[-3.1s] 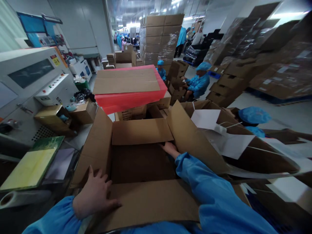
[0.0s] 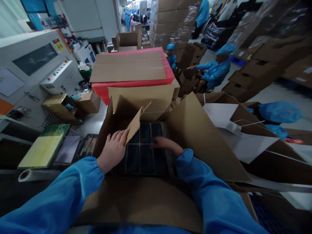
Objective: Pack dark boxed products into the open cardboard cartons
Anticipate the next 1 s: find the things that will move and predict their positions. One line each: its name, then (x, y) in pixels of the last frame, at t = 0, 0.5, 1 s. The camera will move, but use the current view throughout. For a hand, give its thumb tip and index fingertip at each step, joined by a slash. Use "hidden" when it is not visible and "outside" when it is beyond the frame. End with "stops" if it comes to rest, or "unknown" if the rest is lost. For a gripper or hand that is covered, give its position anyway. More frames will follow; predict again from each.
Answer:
large cardboard carton: (144, 162) (144, 162) (149, 158)
flat cardboard cover sheet: (136, 124) (140, 148) (153, 149)
left hand: (125, 141)/(128, 130) (128, 175)/(133, 161) (114, 155)/(119, 145)
right hand: (152, 147)/(150, 142) (164, 123)/(163, 122) (186, 131)/(192, 121)

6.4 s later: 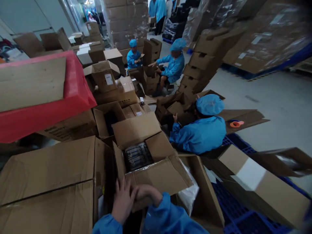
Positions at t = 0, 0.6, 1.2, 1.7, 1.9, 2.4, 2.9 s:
smaller carton of packaged products: (146, 159) (145, 167) (145, 163) (144, 163) (145, 163) (145, 167) (152, 165)
left hand: (135, 188)/(130, 179) (126, 191)/(122, 187) (126, 200)/(122, 192) (125, 197)/(122, 190) (125, 197)/(123, 190) (128, 197)/(125, 189) (153, 206)/(150, 193)
right hand: (128, 189)/(130, 187) (161, 204)/(159, 194) (144, 166)/(141, 160) (148, 169)/(145, 167) (145, 165)/(142, 162) (154, 160)/(153, 160) (174, 149)/(174, 142)

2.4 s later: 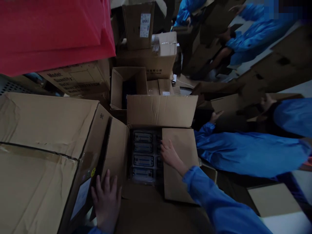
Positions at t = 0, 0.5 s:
smaller carton of packaged products: (149, 159) (159, 164)
left hand: (116, 187)/(116, 175) (142, 210)/(145, 193)
right hand: (162, 155)/(161, 153) (204, 161)/(205, 150)

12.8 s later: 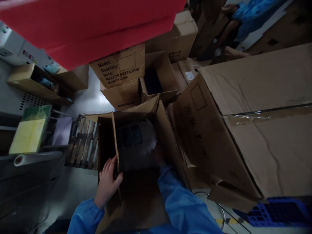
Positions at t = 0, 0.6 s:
cardboard divider sheet: (115, 156) (127, 153)
left hand: (119, 170)/(116, 157) (127, 173)/(125, 163)
right hand: (150, 147)/(152, 143) (157, 145)/(158, 136)

